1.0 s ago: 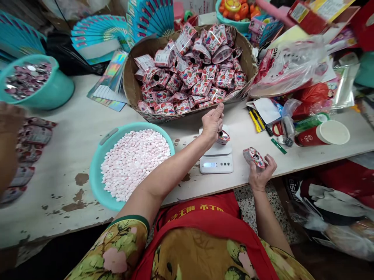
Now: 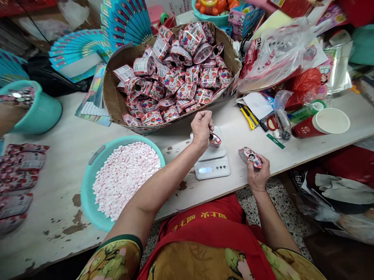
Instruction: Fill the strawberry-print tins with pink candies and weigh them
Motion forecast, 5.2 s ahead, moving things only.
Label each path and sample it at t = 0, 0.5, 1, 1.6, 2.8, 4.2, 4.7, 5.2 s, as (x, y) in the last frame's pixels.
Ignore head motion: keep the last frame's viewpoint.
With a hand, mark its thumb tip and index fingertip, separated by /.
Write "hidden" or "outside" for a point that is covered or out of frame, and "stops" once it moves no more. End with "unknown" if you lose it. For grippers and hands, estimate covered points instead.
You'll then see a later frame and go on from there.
strawberry-print tin: (214, 140) (214, 140) (214, 140) (214, 140) (214, 140) (55, 136) (72, 162) (76, 167)
strawberry-print tin: (251, 157) (251, 157) (251, 157) (251, 158) (251, 157) (237, 142) (209, 137) (209, 137)
left hand: (212, 110)/(209, 116) (208, 106)/(207, 113) (205, 110)/(204, 114) (202, 134)/(207, 131) (185, 141)/(189, 140) (69, 132)/(49, 129) (83, 154)/(83, 148) (139, 167)/(142, 160)
right hand: (248, 161)/(256, 155) (247, 161)/(256, 156) (247, 161)/(256, 157) (248, 161)/(256, 156) (247, 161)/(256, 156) (225, 149)/(238, 140) (186, 98)/(195, 89) unknown

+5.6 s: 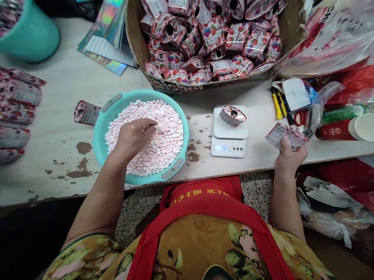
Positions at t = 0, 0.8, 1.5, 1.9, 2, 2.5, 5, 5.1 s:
strawberry-print tin: (233, 116) (233, 116) (234, 116) (236, 116) (235, 97) (87, 128) (83, 134) (83, 134)
strawberry-print tin: (286, 138) (275, 144) (273, 143) (273, 143) (276, 145) (275, 134) hidden (146, 124)
left hand: (155, 128)/(157, 127) (234, 114)/(240, 114) (244, 119)/(241, 119) (232, 115)/(231, 118) (220, 100)/(221, 102) (90, 124)/(88, 130) (100, 68)/(115, 97) (100, 70)/(115, 98)
right hand: (282, 136)/(290, 132) (267, 145)/(275, 144) (268, 144)/(275, 143) (267, 145)/(276, 143) (266, 145)/(279, 144) (267, 132)/(281, 116) unknown

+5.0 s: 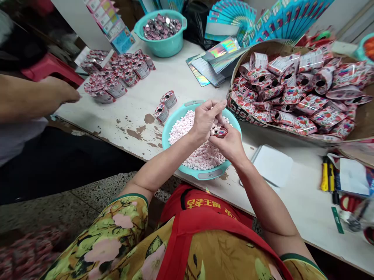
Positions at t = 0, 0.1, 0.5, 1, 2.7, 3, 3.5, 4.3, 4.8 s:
strawberry-print tin: hidden (219, 132) (222, 131) (230, 134) (280, 162) stops
strawberry-print tin: hidden hidden hidden hidden (318, 108) (274, 129) (216, 133) (221, 129) (224, 129)
left hand: (229, 91)/(218, 108) (228, 92)/(218, 108) (227, 89)/(224, 107) (211, 96)/(211, 109) (213, 138)/(209, 137) (209, 127)/(205, 129) (207, 96)/(209, 106) (225, 93)/(217, 101) (228, 90)/(223, 103)

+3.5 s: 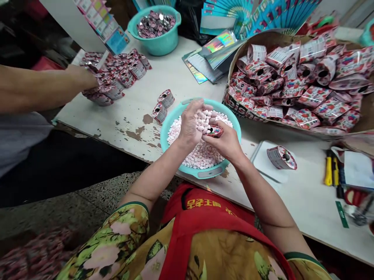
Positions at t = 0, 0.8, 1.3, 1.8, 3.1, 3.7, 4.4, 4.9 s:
strawberry-print tin: (281, 158) (281, 158) (281, 158) (281, 158) (281, 158) (284, 148) (230, 137) (279, 155)
strawberry-print tin: (213, 131) (219, 127) (222, 127) (225, 129) (320, 190) stops
left hand: (202, 93)/(205, 104) (221, 90)/(214, 98) (224, 86)/(220, 101) (232, 82)/(231, 100) (216, 125)/(210, 128) (221, 122)/(221, 125) (219, 118)/(222, 121) (209, 127)/(210, 129)
right hand: (204, 136)/(206, 126) (211, 133)/(212, 129) (213, 133)/(214, 127) (213, 135)/(215, 131) (316, 189)/(329, 191) (284, 147)/(288, 144) (230, 144)/(234, 131) (273, 160)/(282, 157)

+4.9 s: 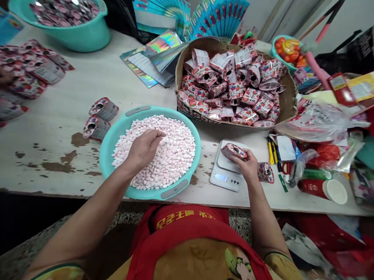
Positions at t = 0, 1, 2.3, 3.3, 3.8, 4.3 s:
strawberry-print tin: (234, 152) (233, 155) (228, 146) (234, 152) stops
strawberry-print tin: hidden (269, 109) hidden hidden (257, 180) (257, 180)
left hand: (163, 139)/(166, 139) (174, 150)/(173, 146) (170, 136)/(176, 140) (161, 138)/(162, 140) (161, 139)/(163, 139) (175, 139)/(176, 139)
right hand: (231, 157)/(238, 152) (284, 109)/(272, 101) (223, 145)/(225, 141) (230, 157)/(236, 152) (257, 107)/(265, 112) (279, 149)/(298, 126)

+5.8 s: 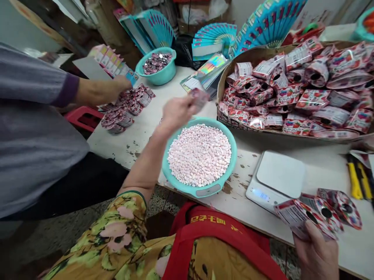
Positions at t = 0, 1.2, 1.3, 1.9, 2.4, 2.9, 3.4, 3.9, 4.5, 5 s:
strawberry-print tin: (198, 99) (175, 117) stops
strawberry-print tin: (304, 220) (227, 151) (221, 151) (213, 146) (214, 142) (218, 144) (238, 154) (276, 170) stops
strawberry-print tin: hidden hidden hidden hidden hidden hidden hidden hidden (324, 103) (217, 153)
handful of pink candies: hidden hidden hidden hidden hidden hidden hidden hidden (194, 144) (186, 134)
left hand: (197, 107)/(196, 109) (204, 136)/(201, 141) (198, 131)/(195, 135) (196, 117)/(196, 127) (203, 113)/(200, 121) (198, 105)/(209, 119) (198, 114)/(202, 122) (216, 152)/(210, 151) (194, 130)/(198, 136) (183, 112)/(187, 124)
right hand: (301, 215)/(305, 207) (215, 153)/(220, 142) (208, 155)/(213, 143) (204, 150)/(204, 140) (204, 148)/(206, 141) (208, 149)/(210, 139) (230, 158)/(236, 145) (311, 118)/(330, 105) (311, 107)/(317, 96) (209, 160)/(215, 146)

